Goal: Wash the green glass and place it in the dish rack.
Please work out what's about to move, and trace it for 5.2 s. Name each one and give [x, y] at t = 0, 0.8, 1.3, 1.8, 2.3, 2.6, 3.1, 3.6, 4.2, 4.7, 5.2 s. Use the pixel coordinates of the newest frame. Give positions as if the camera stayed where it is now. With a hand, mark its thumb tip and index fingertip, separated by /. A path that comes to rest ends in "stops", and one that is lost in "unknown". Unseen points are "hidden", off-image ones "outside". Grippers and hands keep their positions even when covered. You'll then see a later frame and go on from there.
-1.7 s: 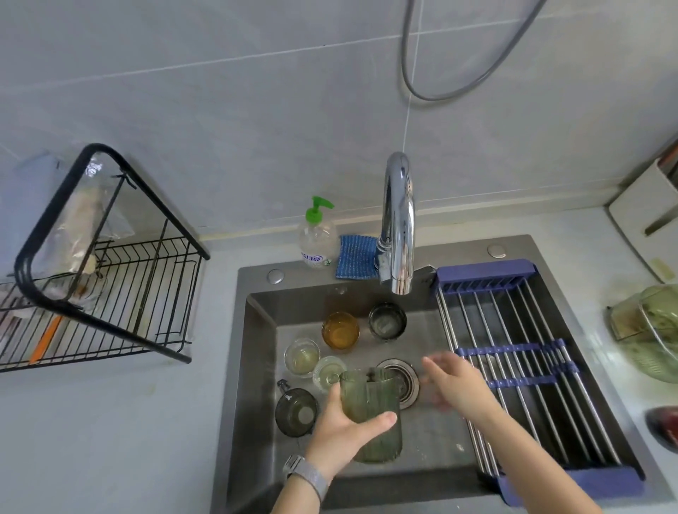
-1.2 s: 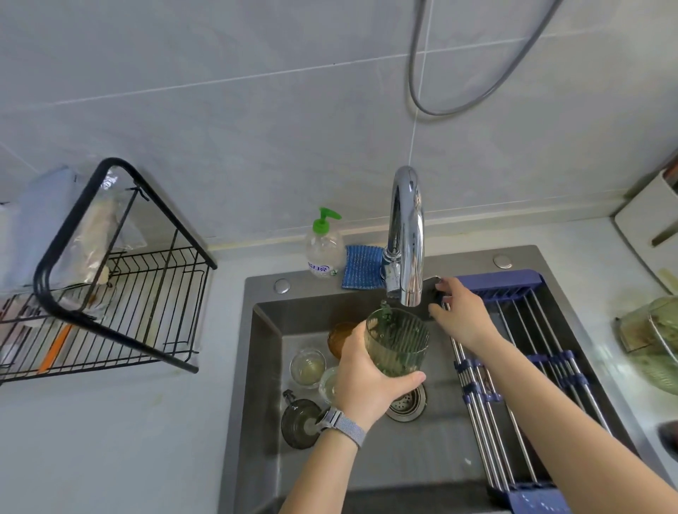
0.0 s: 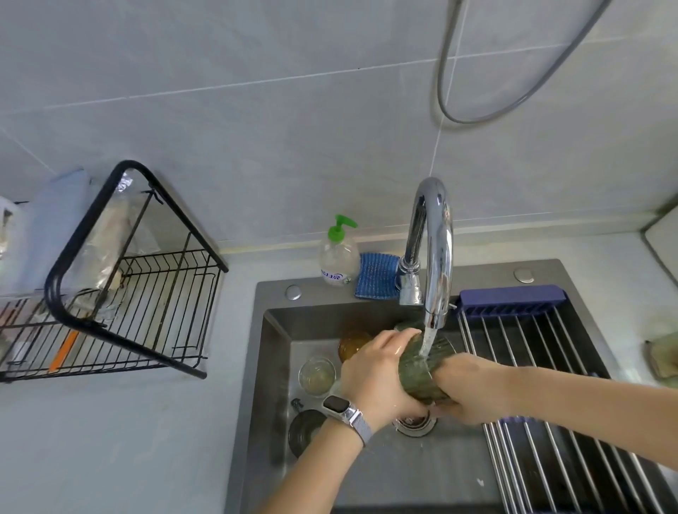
green ribbed glass mug: [423, 368] [403, 363] [383, 363] [413, 382] [404, 377] [400, 375] [402, 378] [406, 389] [403, 382] [415, 379] [430, 407]
left hand: [439, 407]/[421, 326] [392, 326]/[410, 342] [364, 332]/[383, 344] [396, 344]/[417, 364] [395, 346]/[398, 348] [379, 340]/[397, 360] [380, 346]/[384, 347] [385, 351]/[388, 360] [385, 340]/[390, 349] [382, 353]/[416, 373] [383, 416]/[387, 400]
right hand: [436, 396]/[440, 388] [420, 427]/[423, 400] [446, 391]/[416, 384] [428, 380]/[422, 378] [432, 379]/[426, 385] [409, 380]/[398, 362] [412, 368]/[412, 367] [409, 369]/[417, 371] [417, 363]/[418, 369] [405, 441]/[410, 362] [410, 424]/[408, 378]

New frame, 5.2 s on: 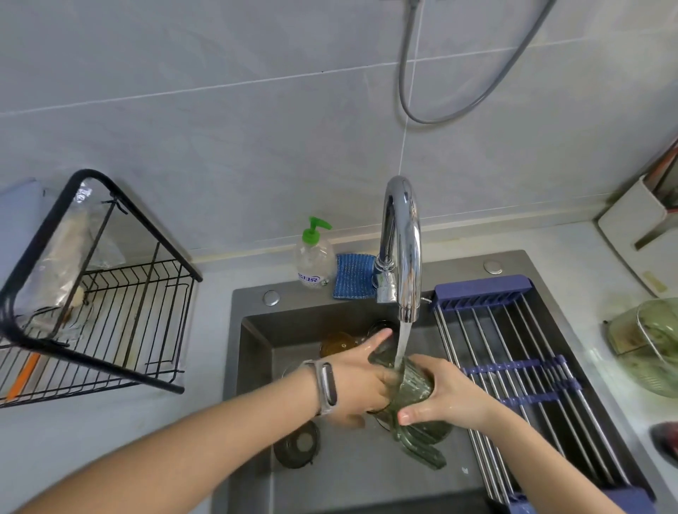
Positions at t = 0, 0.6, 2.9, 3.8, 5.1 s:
green ribbed glass mug: [411, 401] [419, 391] hidden [383, 353] [387, 363]
left hand: [366, 414]/[370, 398] [372, 388]/[373, 385] unknown
right hand: [391, 419]/[389, 375] [405, 387]/[398, 360] unknown

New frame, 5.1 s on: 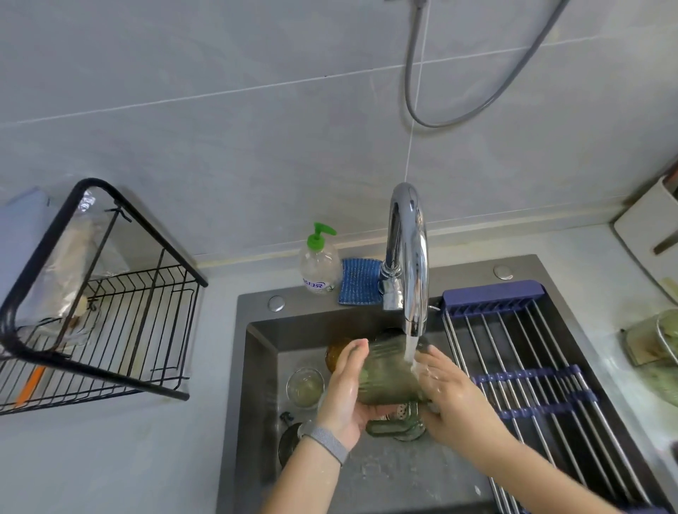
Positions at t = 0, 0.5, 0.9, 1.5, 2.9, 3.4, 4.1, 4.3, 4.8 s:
green ribbed glass mug: [393, 373] [413, 376] [429, 379] [406, 398] [395, 368] [403, 393] [390, 392] [385, 376] [386, 389]
left hand: [368, 343]/[373, 340] [378, 349]/[391, 352] [391, 337]/[408, 353] [370, 341]/[394, 359] [371, 351]/[407, 364] [389, 357]/[415, 373] [380, 362]/[403, 376] [368, 352]/[398, 366] [366, 362]/[393, 394]
right hand: [422, 400]/[398, 386] [389, 419]/[400, 366] [390, 394]/[397, 372] [388, 418]/[384, 377] [419, 390]/[407, 362] [407, 449]/[399, 409] [417, 424]/[423, 407] [414, 414]/[414, 395] [405, 385]/[402, 368]

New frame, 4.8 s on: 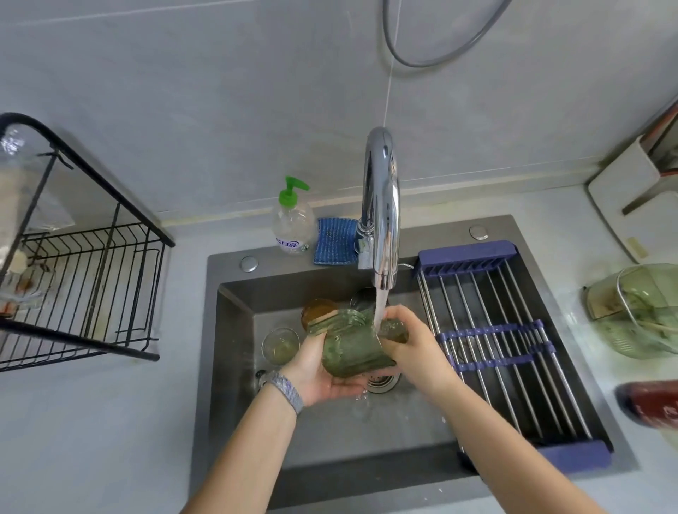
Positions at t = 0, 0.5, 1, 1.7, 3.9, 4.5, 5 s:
green ribbed glass mug: [358, 344] [387, 364] [374, 339] [350, 348] [385, 349] [410, 333] [388, 346]
left hand: [339, 320]/[365, 349] [367, 324]/[375, 331] [357, 314]/[356, 313] [329, 326]/[344, 343] unknown
right hand: [376, 340]/[373, 324] [389, 355]/[383, 351] [387, 354]/[381, 349] [368, 344]/[369, 355] [361, 379]/[372, 332] [390, 342]/[373, 328] [370, 353]/[359, 335]

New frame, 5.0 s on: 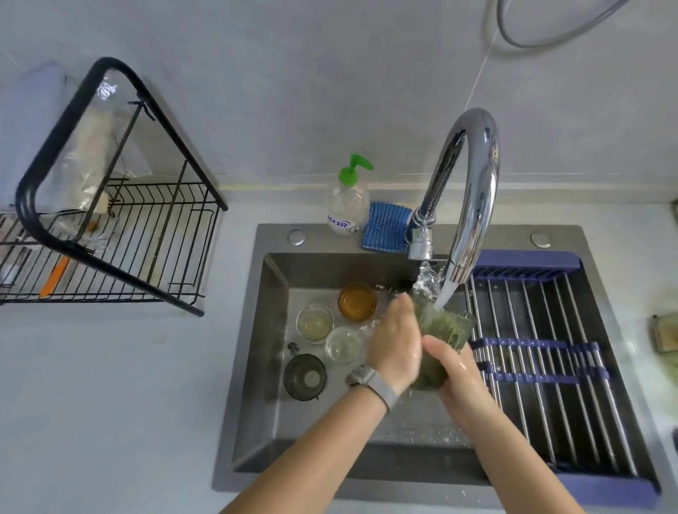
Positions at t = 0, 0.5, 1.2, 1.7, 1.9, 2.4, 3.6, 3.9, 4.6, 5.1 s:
green ribbed glass mug: [436, 341] [431, 344] [418, 334] [419, 339] [416, 334] [439, 336] [432, 349] [425, 346] [423, 355] [416, 358]
left hand: [402, 291]/[405, 290] [413, 295]/[418, 306] [414, 312]/[392, 340] [414, 315]/[380, 344] [403, 308]/[399, 345] [419, 311]/[433, 311] [447, 329]/[436, 329] [442, 321]/[428, 325] [410, 313]/[395, 302] [428, 329]/[442, 349]
right hand: [419, 345]/[406, 324] [428, 343]/[420, 312] [458, 296]/[416, 311] [448, 312]/[418, 314] [418, 310]/[418, 304] [452, 303]/[425, 300] [451, 320]/[417, 330] [443, 327]/[414, 326] [434, 319]/[426, 345] [441, 318]/[426, 339]

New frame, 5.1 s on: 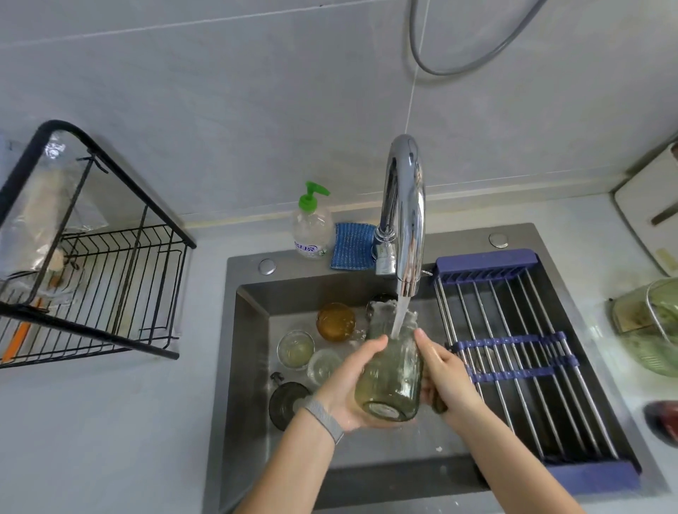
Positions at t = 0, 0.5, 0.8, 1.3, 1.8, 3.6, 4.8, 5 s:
green ribbed glass mug: [390, 373] [374, 369] [380, 379] [388, 374] [405, 372] [377, 367] [372, 368] [371, 366]
left hand: [397, 343]/[415, 360] [387, 335]/[384, 346] [392, 347]/[388, 351] [395, 340]/[360, 321] [422, 359]/[405, 338] [361, 334]/[370, 351] [357, 334]/[366, 353] [354, 334]/[366, 355]
right hand: [409, 330]/[399, 353] [385, 321]/[374, 319] [397, 323]/[376, 337] [392, 333]/[376, 344] [422, 336]/[390, 338] [383, 410]/[390, 401] [410, 382]/[401, 380] [431, 394]/[395, 369]

